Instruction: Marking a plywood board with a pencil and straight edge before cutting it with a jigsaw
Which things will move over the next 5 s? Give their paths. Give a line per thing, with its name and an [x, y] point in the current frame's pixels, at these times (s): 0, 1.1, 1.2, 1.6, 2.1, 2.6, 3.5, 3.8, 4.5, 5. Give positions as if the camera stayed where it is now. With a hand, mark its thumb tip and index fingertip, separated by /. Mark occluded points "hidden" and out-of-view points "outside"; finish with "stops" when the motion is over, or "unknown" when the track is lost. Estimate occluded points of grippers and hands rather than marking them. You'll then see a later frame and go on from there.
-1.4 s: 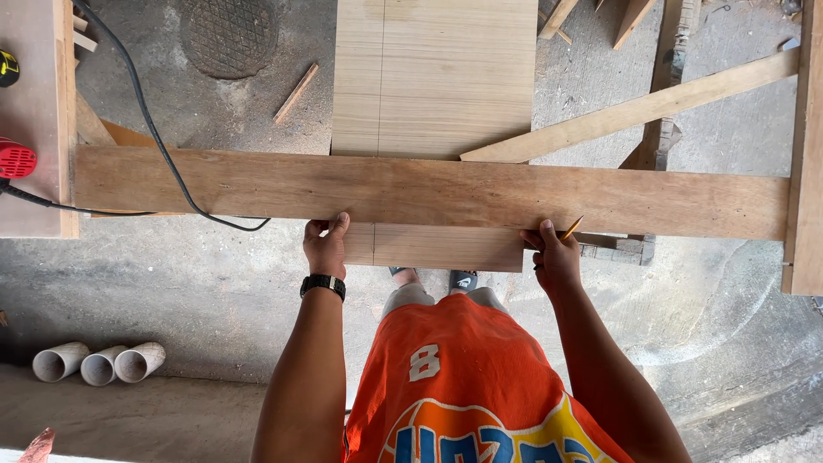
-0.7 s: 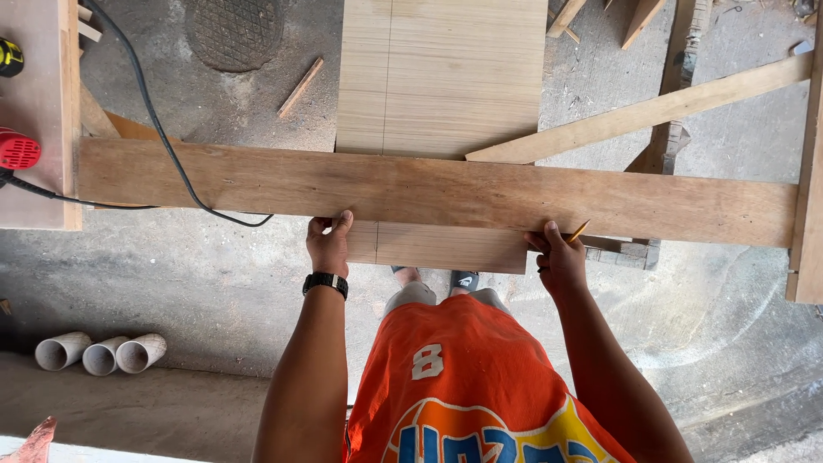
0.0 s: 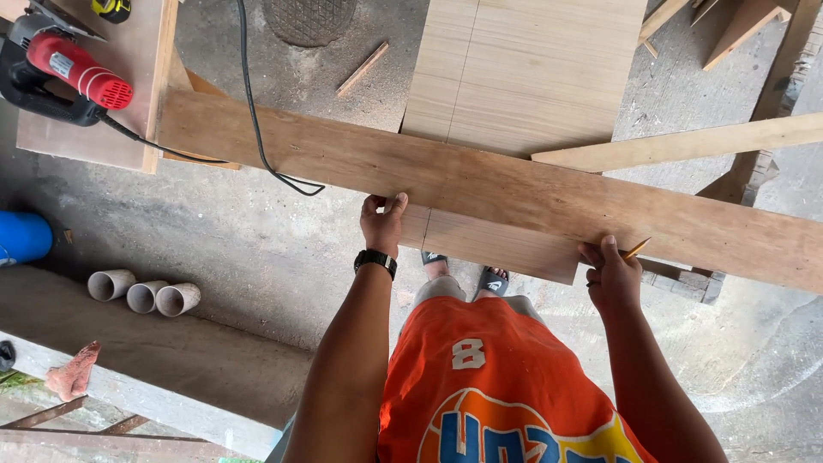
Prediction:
yellow pencil: [635, 251] [634, 251] [635, 251] [633, 253] [481, 238] [448, 224] [536, 236] [609, 251] [444, 216] [541, 236]
right hand: [610, 236]/[604, 247] [611, 235]/[606, 244] [610, 235]/[606, 244] [608, 235]/[605, 244] [488, 248]/[475, 232] [456, 234]/[453, 226] [545, 246]/[538, 241] [623, 265]/[614, 258] [451, 223]/[452, 220] [550, 245]/[545, 240]

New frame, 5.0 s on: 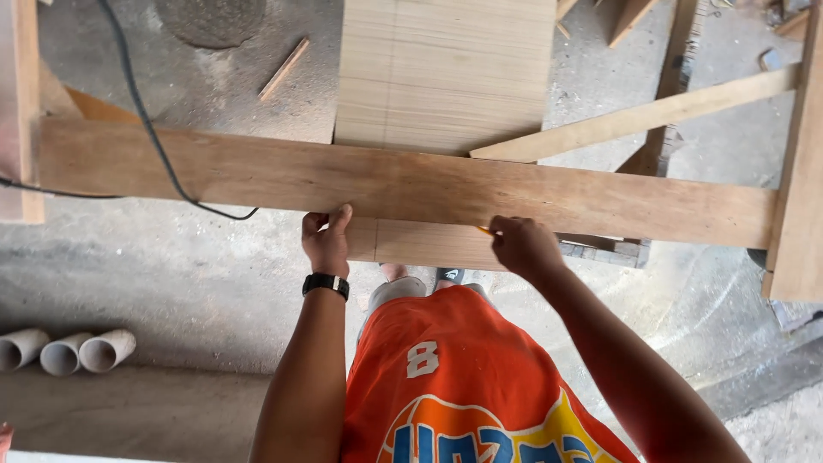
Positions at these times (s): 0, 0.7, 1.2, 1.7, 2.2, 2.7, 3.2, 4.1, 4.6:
large wooden T-square straight edge: [453, 192] [455, 191] [455, 193] [465, 204] [506, 188] [562, 204] [574, 270] outside outside
yellow pencil: [489, 231] [544, 201] [567, 175] [610, 197] [657, 222] [671, 282] [657, 377] [777, 339] outside
left hand: [349, 208]/[329, 212] [348, 206]/[327, 212] [348, 207]/[328, 211] [346, 206]/[322, 211] [335, 228]/[324, 213] [343, 235]/[325, 217] [442, 231]/[428, 215] outside outside
right hand: [498, 239]/[493, 234] [536, 201]/[533, 196] [550, 176]/[563, 181] [568, 196]/[581, 201] [637, 225]/[665, 238] [649, 273]/[688, 303] [637, 362]/[639, 387] [767, 326]/[755, 343] outside

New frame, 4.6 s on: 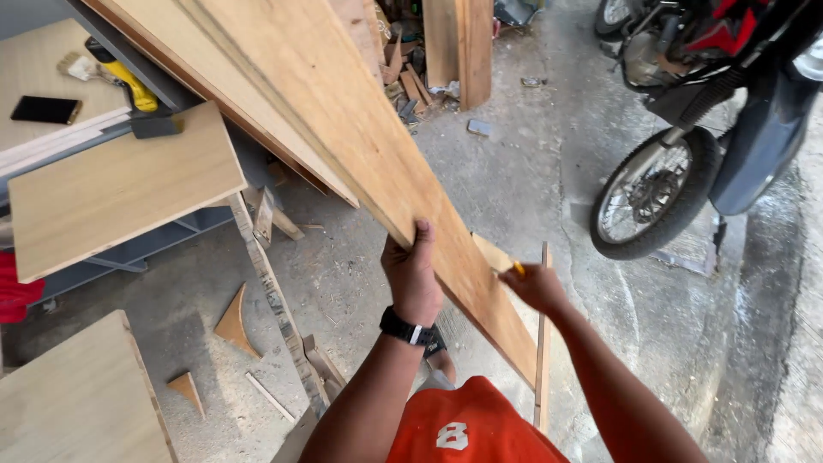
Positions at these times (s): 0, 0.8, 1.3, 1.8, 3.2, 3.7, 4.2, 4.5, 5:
large wooden T-square straight edge: [418, 206] [354, 37] [276, 1] outside [248, 5] [356, 110] hidden hidden hidden
yellow pencil: [518, 269] [432, 53] outside outside [345, 85] [383, 231] outside outside outside
left hand: [427, 217]/[419, 208] [361, 37]/[351, 34] [297, 16]/[289, 14] [282, 15]/[273, 12] [342, 44]/[351, 50] [396, 67]/[362, 57] [520, 415]/[518, 430] outside outside
right hand: [502, 277]/[505, 278] [423, 75]/[415, 69] outside outside [342, 94]/[346, 104] [391, 242]/[390, 248] [379, 452]/outside outside outside

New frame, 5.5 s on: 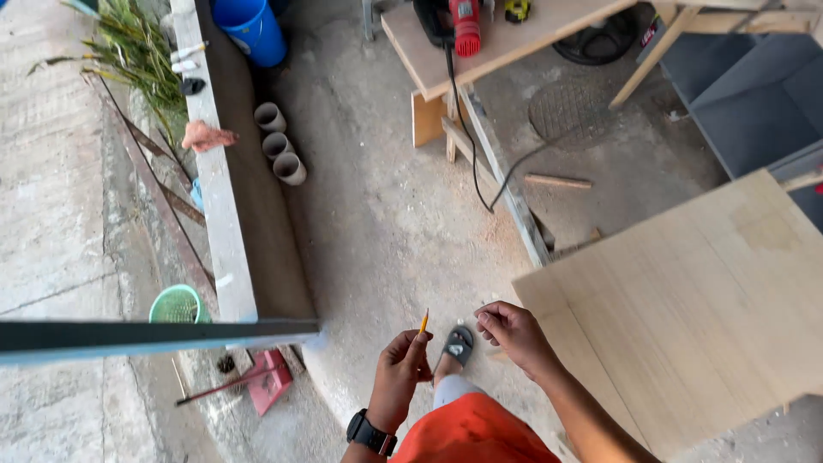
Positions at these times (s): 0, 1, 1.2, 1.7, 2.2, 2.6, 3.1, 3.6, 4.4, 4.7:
yellow pencil: [423, 327] [433, 80] [450, 81] [495, 83] [499, 27] [502, 16] stops
red and black jigsaw: [453, 21] [453, 21] [453, 21] [453, 21] [453, 21] [453, 21] [458, 15] [469, 8] [450, 87] [459, 260]
left hand: [426, 335]/[435, 341] [433, 86]/[429, 90] [448, 78]/[446, 80] [462, 61]/[466, 66] outside outside outside outside outside [501, 98]/[518, 125]
right hand: [482, 315]/[475, 317] [426, 115]/[427, 112] [437, 118]/[440, 117] [479, 103]/[481, 100] [497, 43]/[498, 47] [493, 26]/[496, 26] [419, 24]/[440, 9] [435, 12]/[450, 5] [398, 80]/[446, 66] [393, 233]/[422, 234]

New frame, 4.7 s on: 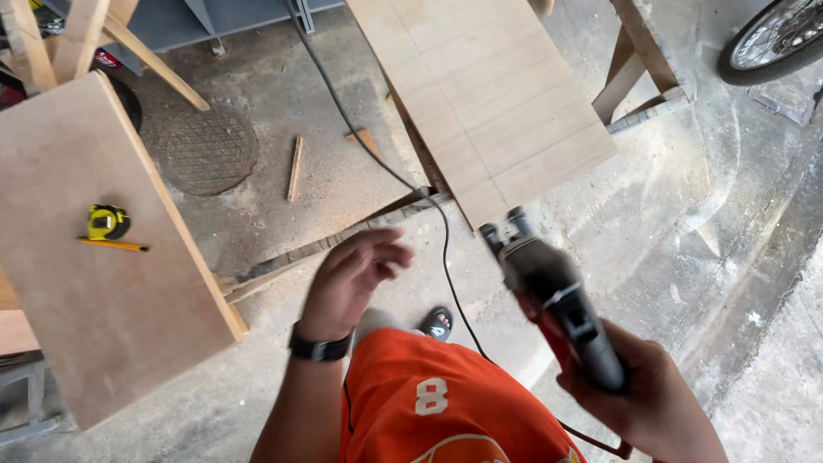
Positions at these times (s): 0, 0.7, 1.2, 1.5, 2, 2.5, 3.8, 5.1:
light plywood board with pencil lines: [478, 77] [472, 87] [476, 85] [481, 83] [465, 86] [444, 118] [455, 118] [452, 108]
red and black jigsaw: [553, 296] [680, 218] [710, 129] [705, 81] [700, 90] [662, 136] [728, 66] [625, 155]
left hand: [373, 260]/[398, 236] [481, 171]/[456, 152] [497, 184]/[442, 175] [482, 200]/[459, 219] [425, 225]/[424, 224] [386, 259]/[390, 261] [589, 146]/[597, 155] [563, 199]/[539, 222]
right hand: [560, 379]/[550, 344] [683, 251]/[691, 251] [721, 161]/[724, 160] [721, 104]/[741, 96] [725, 109]/[737, 107] [695, 157]/[700, 154] [791, 72]/[780, 62] [668, 157]/[661, 157]

